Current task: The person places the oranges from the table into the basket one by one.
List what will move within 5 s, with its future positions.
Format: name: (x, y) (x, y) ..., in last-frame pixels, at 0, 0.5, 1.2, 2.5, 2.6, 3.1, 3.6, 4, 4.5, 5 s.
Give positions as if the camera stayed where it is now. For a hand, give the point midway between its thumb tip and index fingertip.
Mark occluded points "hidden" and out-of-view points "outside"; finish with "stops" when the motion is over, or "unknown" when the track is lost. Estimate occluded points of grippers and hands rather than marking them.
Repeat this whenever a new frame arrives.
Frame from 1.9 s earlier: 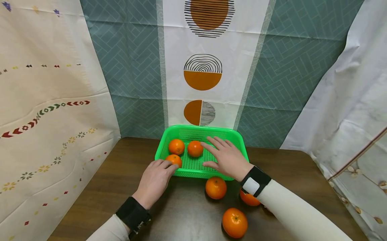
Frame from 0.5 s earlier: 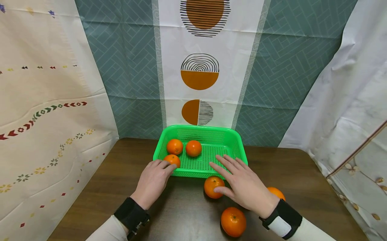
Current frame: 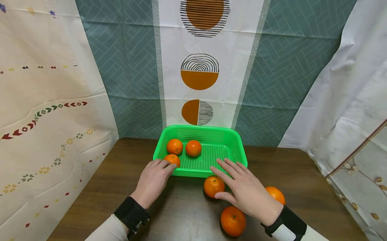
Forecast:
right hand: (211, 182) (213, 188) (215, 197) (215, 217) (215, 217) (216, 219) (215, 221) (216, 225) stops

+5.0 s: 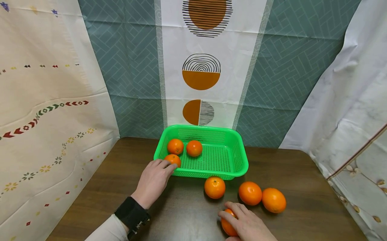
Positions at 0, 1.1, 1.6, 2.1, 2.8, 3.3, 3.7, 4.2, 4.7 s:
orange: (234, 222) (234, 222) (234, 221) (234, 220) (233, 215) (232, 211) (230, 207) (229, 203) (225, 197)
right hand: (219, 227) (219, 225) (219, 224) (220, 223) (219, 219) (218, 214) (217, 211) (216, 207) (212, 200)

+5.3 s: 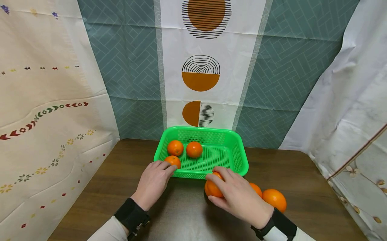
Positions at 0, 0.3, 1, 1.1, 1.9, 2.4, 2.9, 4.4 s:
orange: (219, 185) (216, 179) (211, 165) (210, 164) (202, 157) (197, 156) (194, 158) (191, 163)
right hand: (206, 189) (204, 182) (199, 167) (199, 165) (191, 157) (186, 161) stops

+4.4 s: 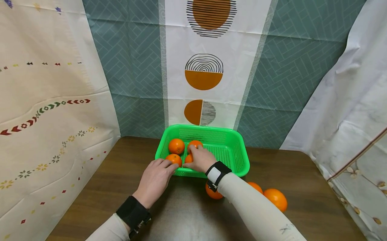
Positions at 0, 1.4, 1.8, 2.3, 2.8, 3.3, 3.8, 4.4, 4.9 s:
right hand: (185, 161) (182, 163) (183, 162) (182, 159) (182, 157) (184, 160) (190, 166) (198, 174) (203, 182)

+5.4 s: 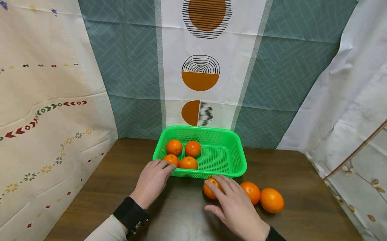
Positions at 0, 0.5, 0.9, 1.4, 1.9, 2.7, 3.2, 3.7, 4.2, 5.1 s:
orange: (213, 188) (213, 188) (213, 188) (213, 188) (213, 188) (214, 190) (212, 193) (212, 194) stops

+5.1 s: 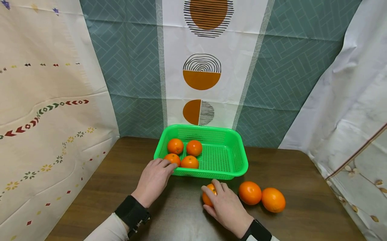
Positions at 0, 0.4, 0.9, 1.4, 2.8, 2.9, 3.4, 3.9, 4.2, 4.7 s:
orange: (212, 195) (213, 195) (214, 195) (215, 191) (219, 172) (220, 168) (220, 160) (220, 152) (219, 150) (218, 146)
right hand: (201, 198) (202, 199) (203, 199) (204, 195) (207, 175) (208, 173) (209, 164) (209, 154) (209, 151) (208, 147)

